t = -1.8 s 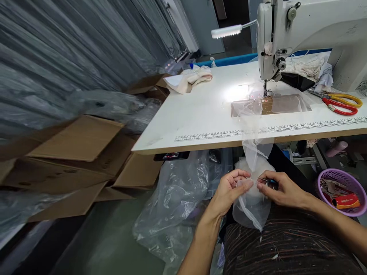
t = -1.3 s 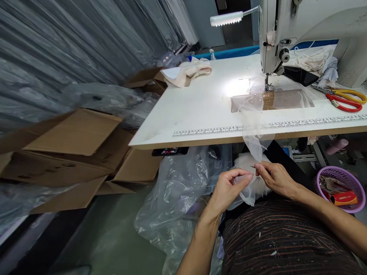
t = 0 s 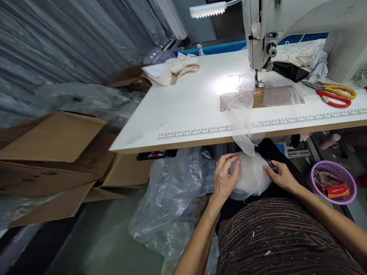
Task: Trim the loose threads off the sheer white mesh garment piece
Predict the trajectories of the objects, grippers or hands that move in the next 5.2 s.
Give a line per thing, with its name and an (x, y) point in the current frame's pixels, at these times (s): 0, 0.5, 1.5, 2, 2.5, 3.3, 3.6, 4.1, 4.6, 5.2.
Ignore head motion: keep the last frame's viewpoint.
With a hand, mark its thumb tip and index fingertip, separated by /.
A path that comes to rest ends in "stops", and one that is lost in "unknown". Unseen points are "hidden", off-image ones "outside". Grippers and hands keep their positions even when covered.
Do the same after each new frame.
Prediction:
blue-handled thread snips: (273, 167) (263, 171) (273, 170) (262, 161) (263, 156) (266, 199) (267, 182) (251, 167) (252, 174) (274, 190)
sheer white mesh piece: (245, 136) (247, 153) (245, 136) (245, 136) (245, 136) (246, 202) (248, 193) (244, 193) (244, 194) (247, 214)
left hand: (237, 161)/(239, 157) (260, 196)/(257, 183) (242, 176)/(229, 164) (258, 183)/(252, 161) (241, 169)/(239, 158) (246, 182)/(255, 181) (251, 177)/(251, 179) (249, 174)/(250, 175) (250, 176)/(251, 177) (251, 210)/(251, 199)
right hand: (261, 165)/(268, 174) (248, 149)/(254, 151) (265, 171)/(261, 167) (254, 160)/(254, 164) (248, 157)/(250, 153) (259, 206)/(265, 205) (255, 184)/(259, 189) (249, 167)/(251, 178) (249, 172)/(255, 180) (260, 201)/(266, 205)

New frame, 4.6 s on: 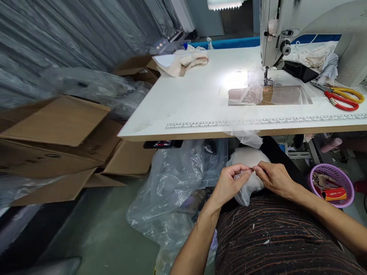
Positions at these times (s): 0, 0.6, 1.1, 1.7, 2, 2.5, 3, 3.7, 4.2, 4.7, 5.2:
blue-handled thread snips: (255, 170) (276, 186) (277, 164) (282, 153) (268, 149) (271, 169) (269, 190) (256, 172) (255, 168) (255, 171) (279, 191)
sheer white mesh piece: (247, 188) (250, 207) (251, 172) (254, 171) (254, 171) hidden hidden hidden hidden hidden hidden
sheer white mesh piece: (247, 138) (247, 138) (247, 138) (247, 138) (247, 139) (246, 159) (257, 192) (253, 188) (253, 187) (253, 187) (258, 205)
left hand: (254, 171)/(254, 172) (254, 204)/(253, 193) (237, 157)/(235, 150) (245, 166)/(248, 161) (240, 165)/(244, 162) (232, 161)/(237, 157) (251, 170)/(269, 176) (251, 173)/(254, 175) (252, 173)/(254, 176) (253, 172)/(254, 177) (257, 211)/(262, 196)
right hand: (252, 168)/(257, 176) (263, 195)/(267, 200) (269, 165)/(270, 169) (274, 151)/(271, 155) (256, 150)/(256, 138) (254, 173)/(260, 176) (256, 197)/(269, 202) (255, 167)/(261, 183) (253, 167)/(256, 177) (252, 170)/(256, 179) (266, 199)/(271, 204)

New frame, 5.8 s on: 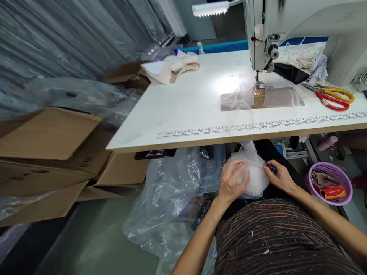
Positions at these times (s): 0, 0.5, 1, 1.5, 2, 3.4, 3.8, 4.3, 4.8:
blue-handled thread snips: (272, 168) (263, 154) (264, 148) (271, 171) (282, 170) (255, 157) (251, 161) (249, 175) (267, 173)
sheer white mesh piece: (251, 178) (242, 172) hidden hidden hidden hidden hidden hidden hidden
sheer white mesh piece: (248, 150) (247, 149) (247, 161) (245, 181) (259, 180) (252, 192) (250, 197) (249, 195) (250, 186)
left hand: (246, 171)/(248, 164) (263, 184)/(264, 171) (265, 182)/(263, 169) (244, 194)/(231, 171) (264, 162)/(254, 167) (253, 177)/(256, 179) (250, 181)/(254, 182) (250, 179)/(253, 181) (242, 169)/(242, 164)
right hand: (264, 166)/(264, 169) (248, 152)/(254, 148) (248, 149)/(248, 150) (256, 175)/(253, 174) (278, 161)/(265, 166) (256, 154)/(254, 166) (250, 159)/(251, 170) (247, 173)/(255, 184) (256, 175)/(255, 181)

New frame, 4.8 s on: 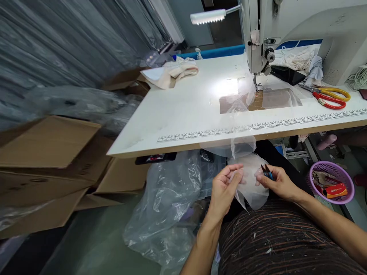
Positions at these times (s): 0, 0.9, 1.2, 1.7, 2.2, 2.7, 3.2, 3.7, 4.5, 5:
blue-handled thread snips: (268, 173) (269, 173) (270, 172) (269, 173) (268, 177) (257, 178) (256, 178) (260, 171) (278, 197) (270, 164)
sheer white mesh piece: (251, 187) (254, 184) (255, 183) (255, 182) (253, 182) (253, 183) (251, 182) (252, 181) (260, 209) (250, 179)
left hand: (242, 170)/(243, 166) (256, 174)/(260, 172) (256, 174)/(256, 174) (257, 180)/(256, 172) (256, 179)/(253, 183) (257, 182)/(253, 186) (257, 180)/(253, 184) (257, 179)/(254, 185) (263, 202)/(263, 200) (242, 165)/(238, 166)
right hand: (256, 175)/(256, 182) (254, 177)/(251, 182) (255, 173)/(259, 182) (255, 176)/(258, 183) (256, 179)/(259, 187) (259, 176)/(260, 188) (257, 178)/(258, 183) (260, 171)/(260, 177) (263, 212)/(253, 198) (260, 164)/(264, 170)

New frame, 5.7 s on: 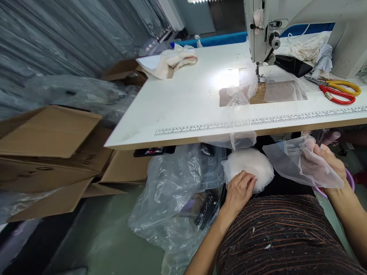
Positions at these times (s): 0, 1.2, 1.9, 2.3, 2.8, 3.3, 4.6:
blue-handled thread snips: hidden (274, 163) (265, 158) (274, 198) (271, 179) (249, 173) (267, 179)
sheer white mesh piece: (301, 162) (249, 171) hidden hidden hidden hidden hidden
sheer white mesh piece: (231, 140) (231, 140) (236, 155) (251, 199) (250, 191) (247, 190) (249, 202)
left hand: (256, 179)/(256, 179) (237, 164)/(227, 155) (239, 173)/(240, 166) (249, 171)/(252, 169) (249, 177)/(249, 180) (249, 177)/(251, 178) (239, 181)/(240, 178)
right hand: (314, 145)/(312, 154) (266, 162)/(267, 164) (248, 158)/(253, 166) (263, 207)/(269, 211) (258, 183)/(262, 188) (248, 170)/(252, 183) (251, 188)/(251, 193)

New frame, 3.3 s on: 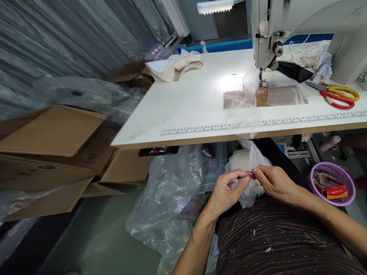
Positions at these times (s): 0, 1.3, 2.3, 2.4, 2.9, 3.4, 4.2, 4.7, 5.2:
blue-handled thread snips: (251, 173) (269, 180) (271, 177) (271, 177) (269, 172) (260, 172) (268, 164) (287, 181) (279, 170)
sheer white mesh piece: (249, 189) (252, 201) (255, 191) (255, 191) (255, 190) (254, 192) (258, 191) (265, 201) (255, 174)
left hand: (251, 177)/(253, 179) (241, 181)/(243, 178) (260, 178)/(253, 179) (260, 175)/(252, 176) (263, 173)/(247, 167) (261, 172)/(248, 161) (263, 174)/(249, 161) (261, 219)/(266, 194) (240, 162)/(243, 155)
right hand: (250, 171)/(254, 184) (253, 188)/(253, 193) (256, 182)/(264, 191) (257, 181)/(265, 192) (267, 163)/(261, 183) (261, 168)/(261, 181) (269, 160)/(261, 172) (275, 180)/(278, 187) (272, 170)/(275, 173)

